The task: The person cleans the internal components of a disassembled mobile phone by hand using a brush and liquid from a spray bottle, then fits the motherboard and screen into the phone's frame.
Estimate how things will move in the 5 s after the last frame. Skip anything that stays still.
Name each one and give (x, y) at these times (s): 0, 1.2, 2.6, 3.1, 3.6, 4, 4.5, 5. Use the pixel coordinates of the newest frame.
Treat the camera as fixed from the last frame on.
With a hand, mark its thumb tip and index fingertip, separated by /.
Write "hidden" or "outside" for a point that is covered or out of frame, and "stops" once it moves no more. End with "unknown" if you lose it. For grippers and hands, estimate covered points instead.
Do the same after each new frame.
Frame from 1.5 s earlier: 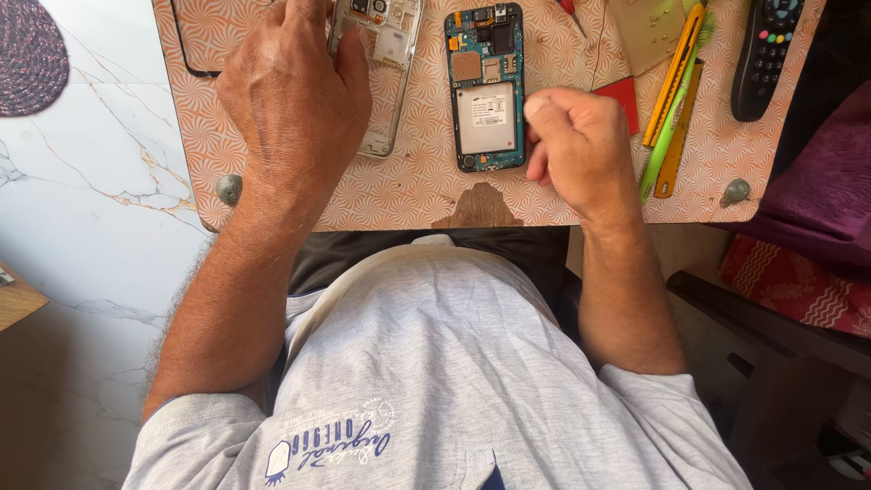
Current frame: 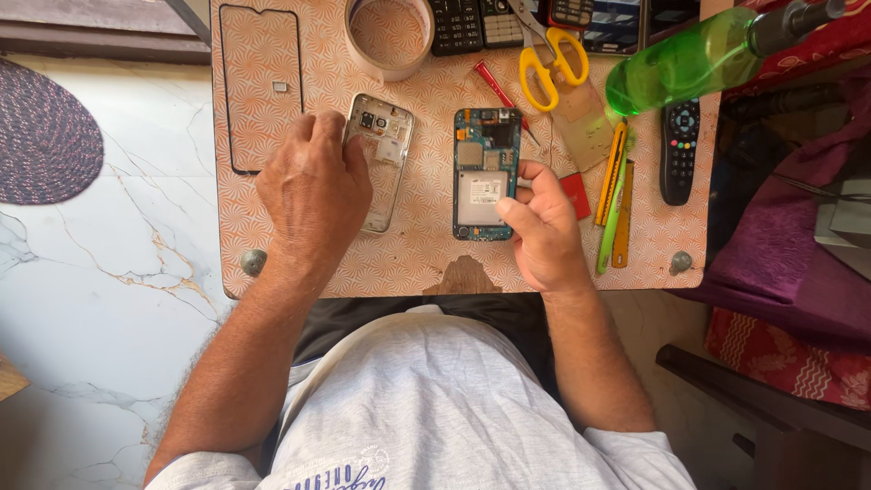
opened phone with exposed motherboard: (486, 174) (476, 186) (476, 186) (488, 171) (500, 173) (488, 190) (468, 186) (448, 181)
green spray bottle: (708, 59) (665, 140) (603, 246) (600, 243) (605, 242) (604, 237) (589, 219) (565, 218)
left hand: (357, 139)/(342, 129) (384, 153)/(369, 130) (496, 217)/(447, 155) (471, 206)/(438, 148) (452, 196)/(441, 147) (474, 191)/(447, 173) (464, 129)/(520, 110) (412, 73)/(524, 90)
right hand: (505, 204)/(504, 169) (721, 167)/(817, 31) (569, 254)/(627, 151) (564, 250)/(662, 157) (571, 247)/(669, 153) (600, 247)/(658, 122) (560, 224)/(614, 117) (529, 214)/(569, 126)

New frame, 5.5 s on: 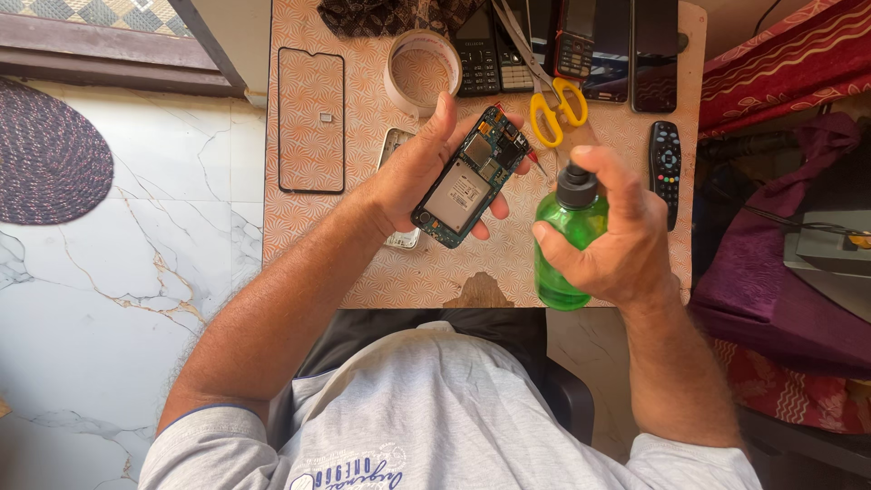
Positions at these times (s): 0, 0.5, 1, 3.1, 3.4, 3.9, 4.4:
opened phone with exposed motherboard: (471, 177) (472, 176) (453, 149) (463, 149) (463, 148) (463, 150) (450, 144)
green spray bottle: (569, 234) (589, 229) (557, 288) (677, 116) (670, 114) stops
light green toothbrush: hidden hidden (623, 216) (623, 216) (623, 216) (620, 204) (463, 245)
left hand: (435, 92)/(523, 119) (436, 91)/(525, 121) (400, 71)/(486, 81) (427, 71)/(501, 87) (389, 66)/(493, 101) (379, 80)/(493, 87) (390, 89)/(477, 85)
right hand: (538, 223)/(581, 153) (559, 207)/(616, 142) (527, 285)/(558, 218) (663, 101)/(753, 82) (611, 244)/(628, 227) (646, 255)/(640, 230) (493, 275)/(494, 256)

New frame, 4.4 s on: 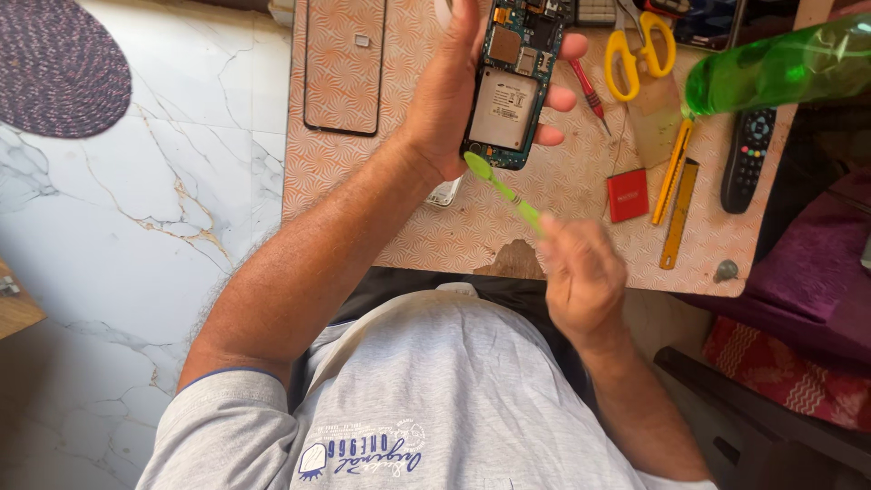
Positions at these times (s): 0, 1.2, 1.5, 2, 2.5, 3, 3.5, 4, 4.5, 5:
opened phone with exposed motherboard: (514, 79) (518, 76) (519, 75) (506, 74) (499, 74) (522, 89) (526, 108) (534, 118) (533, 124) (526, 127)
light green toothbrush: (521, 207) (540, 171) (532, 175) (539, 183) (561, 174) (587, 169) (661, 122) (682, 106) (668, 106) (616, 113)
left hand: outside/(558, 3) outside outside outside outside/(538, 24) outside/(583, 33) outside/(601, 44) (545, 151)/(608, 51) (544, 145)/(605, 62) (487, 11)/(605, 68)
right hand: (539, 241)/(546, 220) (564, 199)/(567, 176) (570, 200)/(570, 176) (569, 207)/(572, 185) (586, 188)/(594, 177) (613, 192)/(613, 176) (674, 159)/(684, 136) (685, 146)/(704, 122) (682, 147)/(695, 123) (645, 150)/(650, 126)

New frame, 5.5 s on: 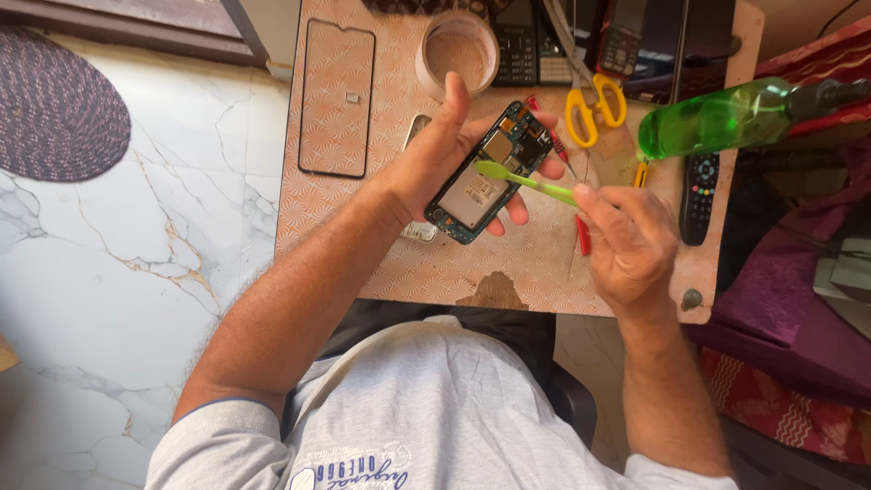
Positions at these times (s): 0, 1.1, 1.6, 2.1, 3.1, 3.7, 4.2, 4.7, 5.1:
opened phone with exposed motherboard: (490, 173) (481, 180) (483, 179) (489, 178) (485, 173) (486, 173) (496, 174) (513, 164) (500, 162)
light green toothbrush: (542, 186) (573, 145) (562, 148) (556, 150) (565, 123) (580, 118) (587, 137) stops
left hand: (441, 78)/(551, 120) (458, 98)/(539, 122) (457, 100)/(538, 128) (468, 117)/(554, 121) (425, 70)/(551, 112) (468, 123)/(549, 119) (523, 205)/(551, 152) (534, 217)/(565, 134) (532, 209)/(556, 137)
right hand: (579, 200)/(582, 183) (603, 171)/(602, 158) (601, 176)/(604, 152) (594, 175)/(598, 149) (614, 142)/(599, 124) (611, 139)/(602, 119) (640, 150)/(626, 132) (637, 155)/(630, 139) (629, 154)/(629, 137)

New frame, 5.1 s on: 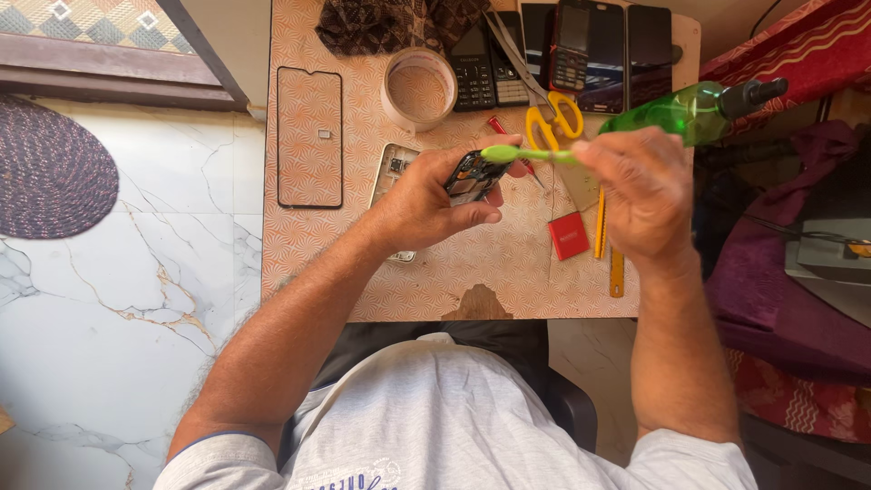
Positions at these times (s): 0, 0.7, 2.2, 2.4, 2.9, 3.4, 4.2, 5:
opened phone with exposed motherboard: (472, 181) (463, 183) (458, 181) (456, 176) (449, 167) (452, 162) (460, 175) (465, 192)
light green toothbrush: (550, 155) (537, 145) (553, 161) (538, 177) (520, 208) (486, 221) (472, 224) (501, 191)
left hand: (505, 223)/(521, 155) (493, 207)/(503, 127) (399, 98)/(504, 123) (397, 94)/(503, 123) (417, 97)/(491, 121) (413, 91)/(484, 109) (419, 97)/(490, 122) (413, 110)/(515, 135)
right hand: (588, 166)/(585, 151) (568, 161)/(556, 147) (592, 166)/(584, 155) (590, 175)/(573, 168) (558, 220)/(538, 211) (525, 227)/(503, 219) (520, 227)/(500, 217) (566, 198)/(537, 188)

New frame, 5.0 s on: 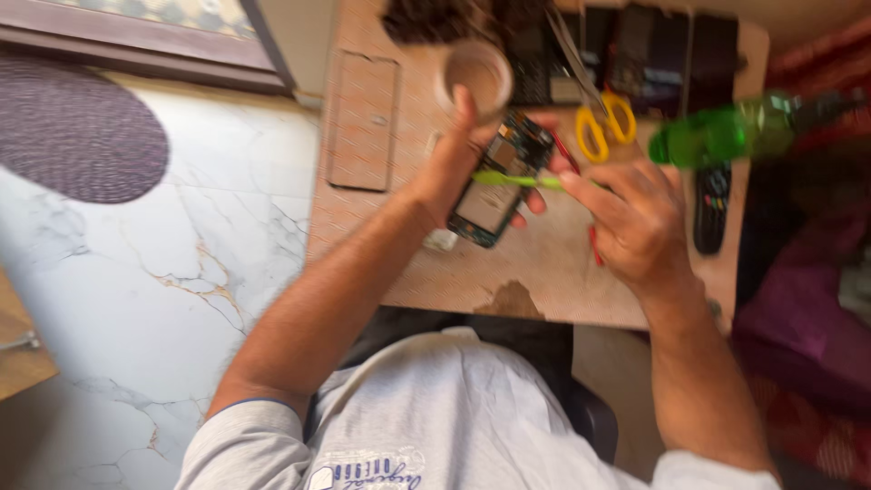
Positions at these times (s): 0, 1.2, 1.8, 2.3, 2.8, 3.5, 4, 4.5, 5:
light green toothbrush: (536, 181) (566, 150) (559, 157) (551, 162) (546, 182) (544, 178) (567, 165) (562, 142) (591, 147)
left hand: (454, 91)/(555, 124) (458, 102)/(554, 126) (458, 101)/(550, 120) (464, 103)/(551, 123) (464, 105)/(551, 125) (465, 101)/(549, 122) (465, 104)/(552, 125) (481, 120)/(555, 125) (538, 192)/(554, 146)
right hand: (605, 192)/(575, 180) (598, 174)/(594, 155) (593, 181)/(590, 161) (582, 179)/(579, 161) (589, 190)/(574, 176) (589, 186)/(575, 174) (600, 186)/(592, 167) (599, 165)/(594, 144) (611, 167)/(610, 146)

